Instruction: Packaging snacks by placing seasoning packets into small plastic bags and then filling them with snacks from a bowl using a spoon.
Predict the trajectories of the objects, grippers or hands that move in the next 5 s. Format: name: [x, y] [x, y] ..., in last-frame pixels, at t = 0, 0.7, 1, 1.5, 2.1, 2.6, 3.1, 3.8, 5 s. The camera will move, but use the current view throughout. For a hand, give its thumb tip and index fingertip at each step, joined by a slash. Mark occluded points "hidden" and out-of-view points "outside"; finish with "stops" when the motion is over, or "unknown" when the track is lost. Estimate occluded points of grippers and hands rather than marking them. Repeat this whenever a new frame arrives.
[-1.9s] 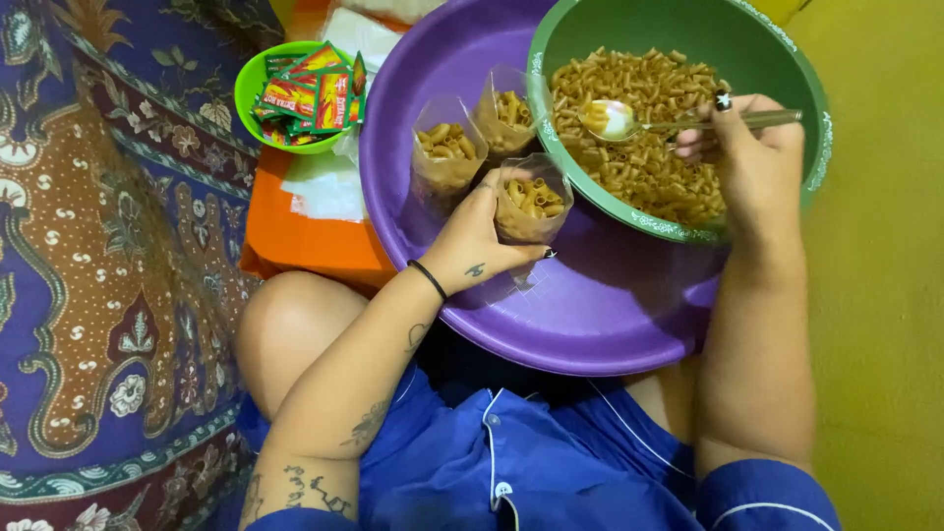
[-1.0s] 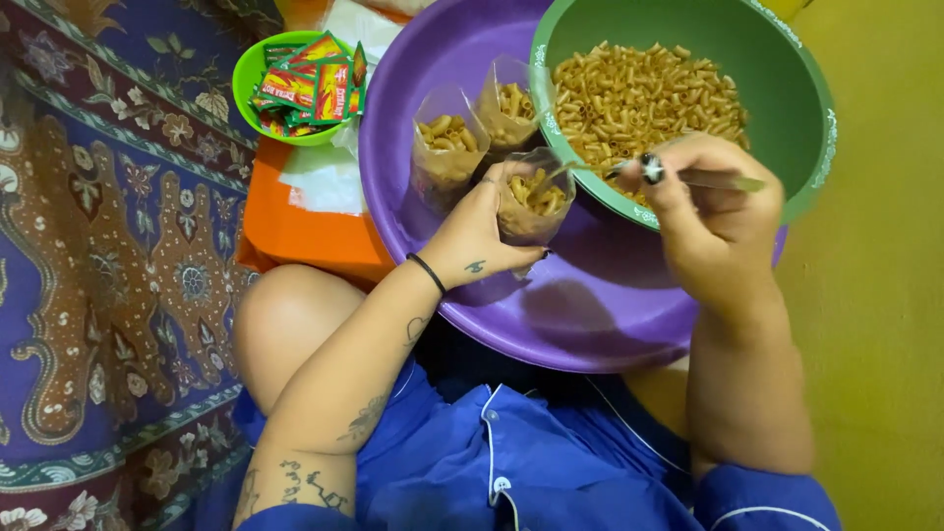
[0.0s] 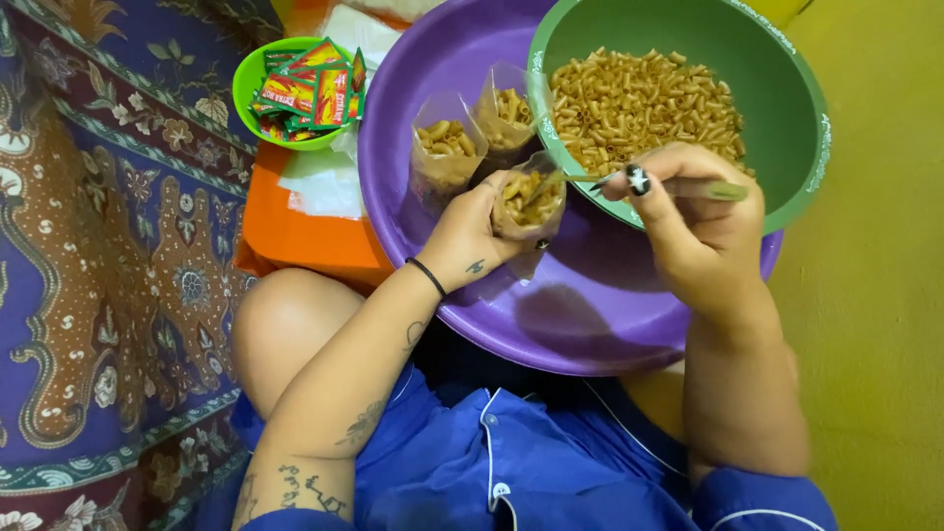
metal spoon: [612, 180] [608, 179] [613, 181] [632, 173] [628, 168] [609, 185] [683, 127] [675, 142] [614, 189]
left hand: [543, 249]/[531, 181] [536, 250]/[531, 189] [526, 263]/[536, 187] [538, 254]/[520, 176] [535, 259]/[529, 163] [541, 263]/[529, 171] [548, 254]/[521, 162] [495, 194]/[515, 143] [542, 257]/[501, 156]
right hand: [636, 188]/[635, 179] [626, 185]/[626, 171] [635, 182]/[628, 177] [662, 174]/[663, 167] [646, 172]/[648, 164] [622, 187]/[615, 180] [711, 112]/[705, 109] [706, 115]/[690, 126] [631, 194]/[628, 197]

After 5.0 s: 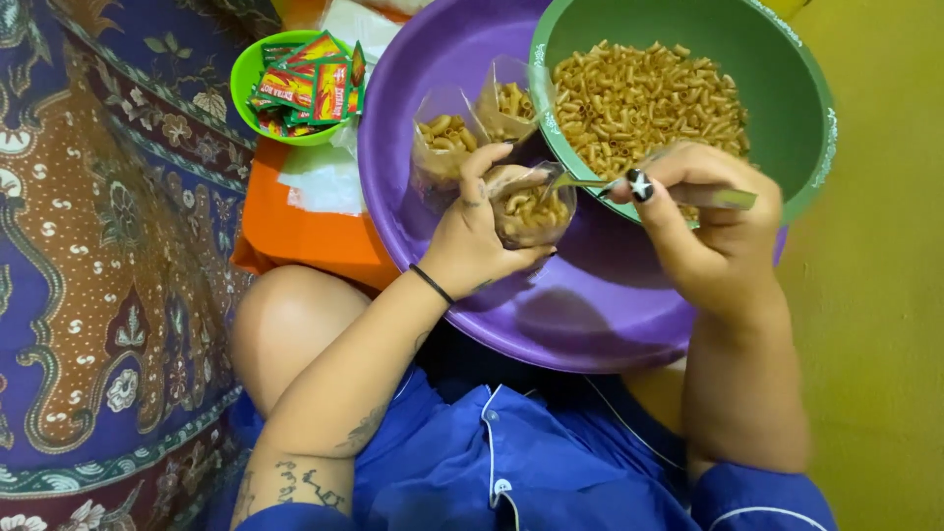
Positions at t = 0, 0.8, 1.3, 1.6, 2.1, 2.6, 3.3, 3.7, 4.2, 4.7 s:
metal spoon: [619, 184] [672, 120] [665, 128] [696, 108] [635, 71] [659, 111] [664, 120] [681, 95] [556, 114] [685, 70]
left hand: [546, 253]/[505, 151] [566, 258]/[533, 169] [550, 233]/[542, 223] [554, 236]/[533, 180] [557, 278]/[520, 160] [542, 261]/[519, 167] [541, 263]/[523, 170] [542, 262]/[526, 173] [543, 269]/[526, 177] [527, 266]/[534, 175]
right hand: [637, 190]/[634, 193] [704, 115]/[698, 105] [703, 107]/[689, 112] [752, 79]/[739, 86] [666, 65]/[673, 59] [686, 106]/[683, 95] [700, 100]/[693, 105] [738, 69]/[745, 68] [582, 121]/[592, 107] [713, 78]/[716, 71]

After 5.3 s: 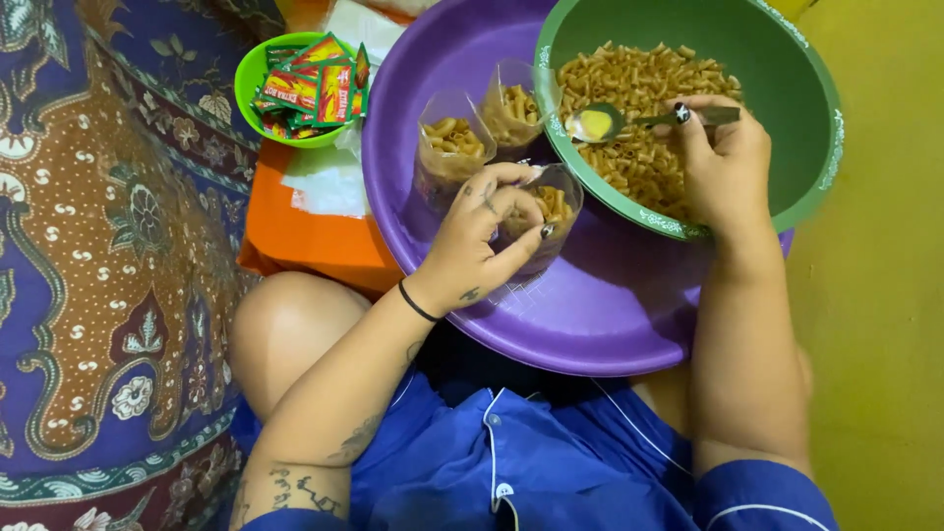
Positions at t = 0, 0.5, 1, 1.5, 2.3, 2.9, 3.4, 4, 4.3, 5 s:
metal spoon: [656, 121] [650, 128] [695, 121] [699, 125] [673, 134] [696, 135] [675, 143] [643, 169] stops
clear bag of macaroni snacks: [543, 215] [542, 211] [543, 212] [543, 210] [546, 211] [545, 214] [539, 211] [529, 207] [532, 213] [537, 192]
left hand: [535, 237]/[536, 224] [554, 267]/[521, 159] [553, 267]/[533, 171] [551, 263]/[533, 173] [565, 248]/[550, 193] [570, 269]/[501, 156] [527, 273]/[517, 170] [541, 260]/[506, 180] [520, 262]/[519, 160] [536, 247]/[489, 170]
right hand: [685, 118]/[678, 106] [678, 126]/[672, 117] [750, 98]/[738, 101] [749, 115]/[747, 109] [712, 112]/[698, 118] [747, 117]/[732, 113] [719, 139]/[771, 107] [553, 293]/[567, 246] [553, 273]/[564, 233] [535, 248]/[528, 208]

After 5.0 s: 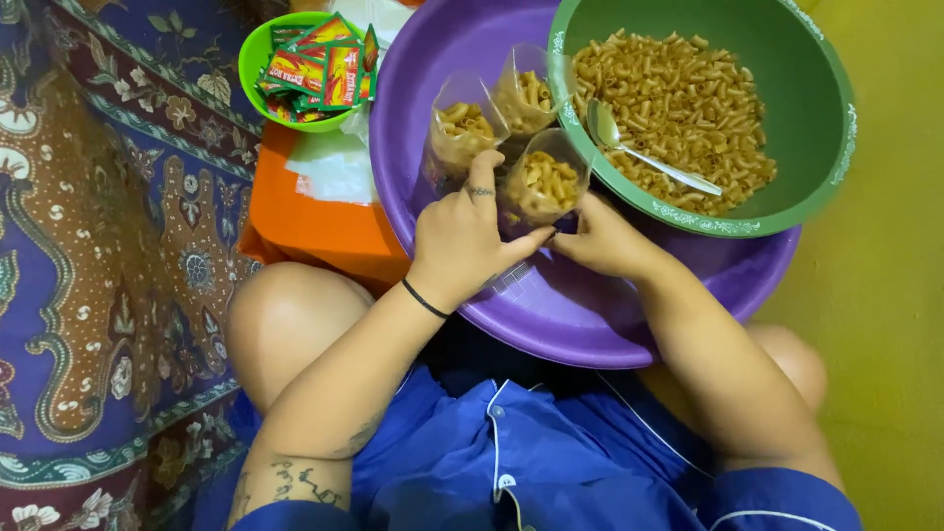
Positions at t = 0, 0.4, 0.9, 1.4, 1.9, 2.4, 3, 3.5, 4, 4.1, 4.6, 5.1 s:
clear bag of macaroni snacks: [543, 183] [540, 175] [540, 165] [544, 170] [538, 160] [538, 164] [539, 163] [521, 164] [519, 166] [521, 167] [511, 173] [511, 173]
left hand: [541, 239]/[495, 159] [530, 215]/[493, 167] [512, 227]/[488, 191] [499, 232]/[486, 206] [503, 256]/[489, 199] [508, 260]/[492, 207] [493, 252]/[485, 201] [494, 260]/[484, 223] [487, 257]/[477, 219] [483, 256]/[476, 219] [386, 178]/[364, 146] [399, 184]/[394, 184]
right hand: [539, 240]/[532, 199] [537, 237]/[533, 187] [537, 226]/[542, 165] [540, 234]/[550, 180] [533, 221]/[546, 169] [554, 218]/[556, 185] [536, 212]/[536, 178] [518, 204]/[530, 145] [518, 209]/[533, 161] [520, 213]/[536, 161] [527, 280]/[532, 254] [513, 262]/[514, 252]

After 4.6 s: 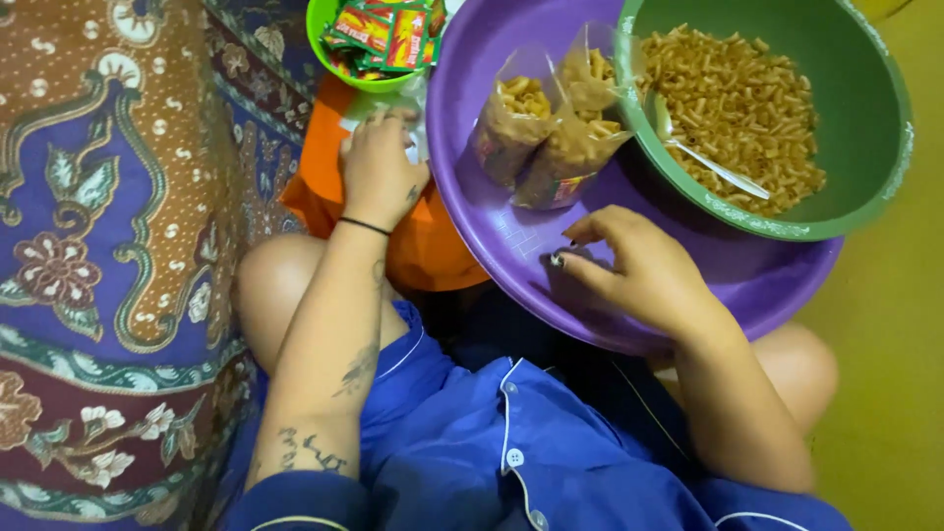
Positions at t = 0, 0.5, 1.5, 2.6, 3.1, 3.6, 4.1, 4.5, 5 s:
empty clear plastic bag: hidden hidden [390, 116] [525, 202] [513, 216] [561, 228] [587, 219] [620, 215] [590, 230]
left hand: [433, 154]/[415, 120] [446, 161]/[441, 161] [453, 140]/[433, 133] [486, 204]/[486, 182] [482, 201]/[465, 197] [522, 212]/[502, 207] [553, 232]/[539, 208] [577, 227]/[578, 209] [578, 238]/[568, 207]
right hand: [568, 268]/[575, 242] [555, 249]/[556, 239] [531, 299]/[538, 263] [566, 205]/[563, 197] [557, 240]/[565, 228] [555, 239]/[598, 217] [620, 226]/[632, 218] [652, 230]/[657, 217] [610, 238]/[645, 243]

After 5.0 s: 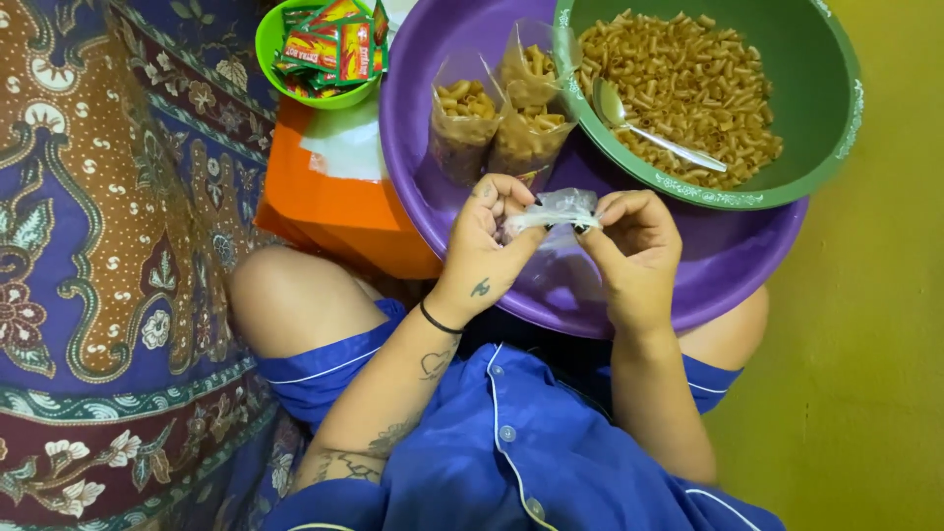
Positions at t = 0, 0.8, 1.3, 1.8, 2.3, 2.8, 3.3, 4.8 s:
clear bag of macaroni snacks: [527, 145] [527, 145] [527, 145] [527, 145] [527, 145] [527, 145] [527, 145] [518, 117]
empty clear plastic bag: [553, 221] [583, 229] [579, 221] [563, 226] [558, 227] [564, 227] [571, 227] [544, 173]
left hand: [542, 230]/[529, 200] [550, 244]/[558, 211] [546, 233]/[530, 222] [527, 230]/[561, 218] [533, 243]/[566, 216] [531, 239]/[559, 213] [550, 242]/[547, 226] [496, 166]/[419, 35]
right hand: [573, 227]/[607, 228] [594, 225]/[615, 212] [601, 215]/[638, 197] [599, 227]/[570, 217] [586, 234]/[574, 212] [648, 187]/[648, 177] [645, 122]/[635, 96] [529, 63]/[533, 51]

